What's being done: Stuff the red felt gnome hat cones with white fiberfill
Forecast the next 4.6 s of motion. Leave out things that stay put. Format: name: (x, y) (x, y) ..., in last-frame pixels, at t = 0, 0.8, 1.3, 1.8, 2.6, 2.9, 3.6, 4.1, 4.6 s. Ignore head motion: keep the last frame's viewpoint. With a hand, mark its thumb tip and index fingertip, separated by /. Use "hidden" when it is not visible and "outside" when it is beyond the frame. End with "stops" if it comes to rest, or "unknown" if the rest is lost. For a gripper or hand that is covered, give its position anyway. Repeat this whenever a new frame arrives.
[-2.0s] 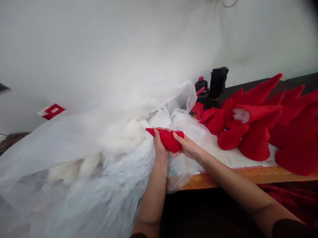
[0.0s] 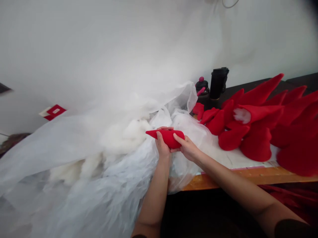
stuffed red felt cone: (168, 138) (166, 132) (164, 136) (166, 138) (180, 131) (177, 128) outside (308, 103) (308, 109)
left hand: (156, 132)/(164, 129) (164, 131)/(167, 126) (157, 131)/(160, 128) (163, 132)/(167, 130) (171, 129)/(174, 126) (173, 128)/(172, 127) (178, 128)/(177, 128) stops
right hand: (173, 134)/(168, 136) (166, 151)/(166, 148) (178, 130)/(176, 136) (168, 147)/(170, 152) (182, 126)/(179, 126) (175, 130)/(180, 121) (317, 78)/outside outside outside

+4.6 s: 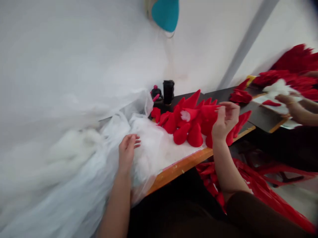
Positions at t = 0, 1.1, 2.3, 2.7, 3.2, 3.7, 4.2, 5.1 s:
red felt cone shell: hidden (159, 119) (140, 134) (139, 134) (141, 135) (138, 133) (141, 134) (144, 140)
left hand: (135, 136)/(136, 138) (158, 121)/(159, 122) (143, 137)/(144, 136) (140, 135)/(141, 132) (141, 136)/(138, 133) (145, 136)/(142, 131) stops

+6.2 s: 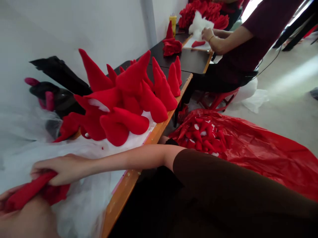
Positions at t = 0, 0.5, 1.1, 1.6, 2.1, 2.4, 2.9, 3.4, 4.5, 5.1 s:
red felt cone shell: (39, 190) (41, 186) (26, 206) (7, 220) outside (12, 216) outside (5, 222) (14, 217) (17, 212)
right hand: (53, 180)/(38, 178) (50, 180)/(36, 179) (0, 221)/(30, 204) outside/(22, 212) (36, 206)/(33, 206) (11, 209)/(34, 190) (7, 229)/(13, 217) outside/(6, 226) (1, 234)/(30, 212) outside/(27, 208)

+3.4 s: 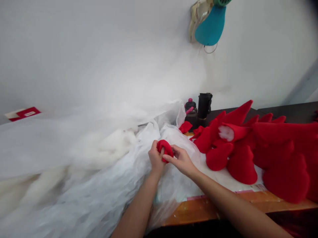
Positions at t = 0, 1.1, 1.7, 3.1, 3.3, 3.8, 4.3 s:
red felt cone shell: (165, 149) (166, 150) (169, 150) (169, 150) (170, 154) (177, 149) (173, 157)
left hand: (163, 147)/(161, 150) (163, 146)/(161, 150) (167, 145)/(163, 149) (168, 143)/(165, 149) (171, 143)/(167, 151) (167, 150)/(172, 150) (160, 165)/(167, 161)
right hand: (165, 155)/(165, 151) (167, 154)/(168, 153) (169, 153)/(172, 152) (171, 153)/(171, 155) (174, 158)/(170, 162) (181, 149)/(180, 149) (173, 156)/(174, 147)

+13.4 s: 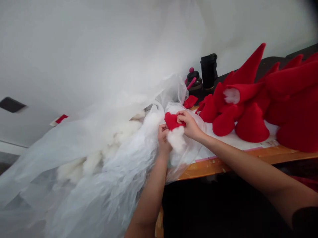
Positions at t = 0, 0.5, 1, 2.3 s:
red felt cone shell: (172, 121) (170, 119) (175, 111) (193, 102)
wad of white fiberfill: (176, 139) (173, 138) (174, 129) (163, 130)
left hand: (174, 131)/(173, 136) (170, 129)/(169, 130) (177, 133)/(166, 123) (156, 136)/(158, 136)
right hand: (178, 128)/(182, 125) (175, 132)/(172, 120) (176, 126)/(178, 116) (186, 109)/(186, 109)

